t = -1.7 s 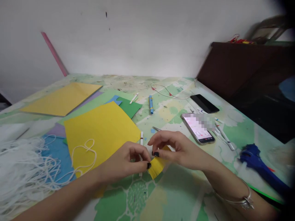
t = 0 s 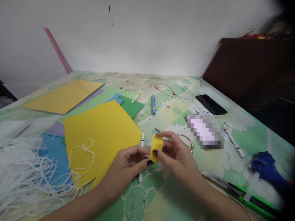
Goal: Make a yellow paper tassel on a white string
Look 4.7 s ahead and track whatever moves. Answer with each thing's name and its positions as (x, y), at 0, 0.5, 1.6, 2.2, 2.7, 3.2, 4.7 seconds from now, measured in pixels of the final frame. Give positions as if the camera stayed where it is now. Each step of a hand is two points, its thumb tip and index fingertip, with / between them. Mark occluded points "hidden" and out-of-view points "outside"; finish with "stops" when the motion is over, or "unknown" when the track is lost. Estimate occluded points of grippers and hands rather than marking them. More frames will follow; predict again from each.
yellow fringed paper strip: (156, 149) (153, 150) (155, 155) (154, 155) (154, 153) (154, 153) (154, 150)
short white string: (146, 157) (146, 165) (146, 162) hidden hidden hidden (146, 167)
left hand: (154, 161)/(152, 159) (151, 160)/(148, 163) (146, 167)/(150, 169) (147, 166)/(150, 169) (147, 165)/(149, 169) (147, 163)/(149, 168) (144, 165)/(147, 167)
right hand: (154, 151)/(157, 138) (152, 156)/(152, 142) (155, 160)/(150, 147) (159, 171)/(154, 169) (156, 167)/(155, 170) (157, 166)/(154, 171) (153, 167)/(151, 171)

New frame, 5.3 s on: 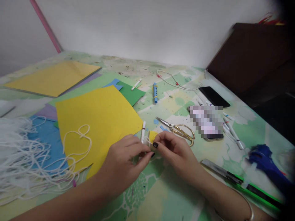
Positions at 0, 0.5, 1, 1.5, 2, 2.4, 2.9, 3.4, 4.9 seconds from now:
yellow fringed paper strip: (153, 138) (149, 140) (149, 141) (153, 145) (154, 141) (156, 142) (157, 143) (163, 146) (164, 154)
short white string: (148, 142) (147, 142) (148, 140) (150, 141) (150, 141) (150, 141) (150, 143) (151, 144) (155, 145)
right hand: (156, 143)/(156, 147) (155, 147)/(154, 149) (156, 145)/(153, 149) (158, 147)/(154, 152) (159, 146)/(154, 151) (160, 146)/(155, 148) (160, 149)/(160, 127) (160, 156)/(159, 135) (163, 153)/(160, 151)

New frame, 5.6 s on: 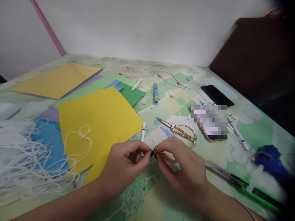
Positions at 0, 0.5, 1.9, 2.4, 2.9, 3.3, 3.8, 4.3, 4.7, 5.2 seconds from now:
yellow fringed paper strip: (166, 158) (168, 159) (173, 161) (169, 159) (172, 159) (174, 160) (173, 159) (171, 157) stops
short white string: (153, 145) (153, 145) (153, 146) (152, 146) (155, 148) (157, 149) (159, 154) (154, 154) hidden hidden
left hand: (148, 152)/(151, 157) (149, 152)/(152, 155) (149, 153)/(154, 156) (148, 152)/(151, 158) (150, 154)/(155, 159) (151, 156)/(160, 153) (152, 159)/(161, 153) (151, 152)/(158, 153) (150, 153)/(158, 153) (151, 155)/(158, 153)
right hand: (161, 154)/(157, 155) (160, 152)/(154, 154) (161, 152)/(157, 153) (160, 153)/(154, 154) (161, 153)/(153, 155) (164, 151)/(160, 148) (164, 150)/(158, 146) (160, 155)/(157, 142) (160, 155)/(156, 146) (161, 154)/(158, 146)

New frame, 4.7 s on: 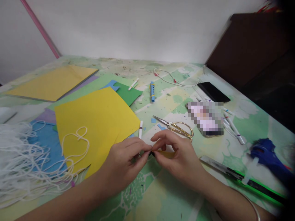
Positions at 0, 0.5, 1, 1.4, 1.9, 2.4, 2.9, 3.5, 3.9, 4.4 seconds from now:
yellow fringed paper strip: (168, 155) (167, 153) (164, 156) (165, 163) (164, 152) (162, 150) (160, 153) (163, 146) (164, 145) (161, 145)
left hand: (147, 151)/(154, 151) (148, 152)/(155, 150) (148, 155)/(158, 161) (150, 164)/(154, 173) (145, 157)/(154, 161) (145, 154)/(149, 160) (146, 153)/(150, 157) (149, 150)/(150, 150) (147, 151)/(153, 158) (147, 152)/(152, 158)
right hand: (157, 152)/(152, 144) (158, 151)/(154, 143) (158, 159)/(157, 142) (158, 167)/(151, 151) (157, 160)/(153, 145) (156, 157)/(151, 144) (156, 158)/(148, 146) (157, 153)/(154, 136) (157, 157)/(156, 136) (157, 158)/(155, 144)

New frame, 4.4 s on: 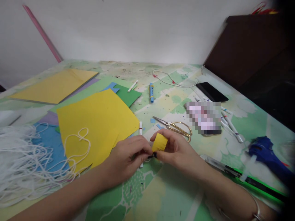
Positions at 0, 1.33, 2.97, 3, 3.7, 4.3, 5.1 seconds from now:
short white string: (148, 159) (148, 160) (148, 159) (148, 159) (148, 152) (150, 159) (146, 159)
left hand: (147, 151)/(151, 157) (147, 152)/(146, 157) (147, 149)/(147, 146) (148, 149)/(146, 146) (146, 150)/(147, 151) (147, 150)/(152, 154) (144, 149)/(146, 151)
right hand: (156, 156)/(153, 143) (156, 150)/(152, 150) unknown

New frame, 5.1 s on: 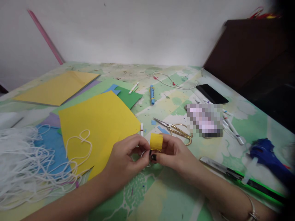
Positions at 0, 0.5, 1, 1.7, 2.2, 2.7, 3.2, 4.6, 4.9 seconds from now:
short white string: (148, 161) (148, 162) (148, 153) (150, 163) (150, 162) (148, 163) (147, 161) (146, 150) hidden
left hand: (146, 151)/(148, 154) (148, 150)/(148, 150) (149, 150)/(152, 149) (149, 152)/(153, 155) (148, 151)/(152, 156) (146, 150)/(146, 150) (148, 150)/(149, 149) (147, 149)/(148, 149) (146, 156)/(157, 157)
right hand: (150, 159)/(152, 149) (154, 154)/(153, 151) (158, 155)/(154, 150) (158, 157)/(153, 154) (156, 156)/(151, 154) (154, 154)/(151, 156) (155, 148)/(152, 152) (155, 148)/(151, 152) (153, 147)/(153, 153)

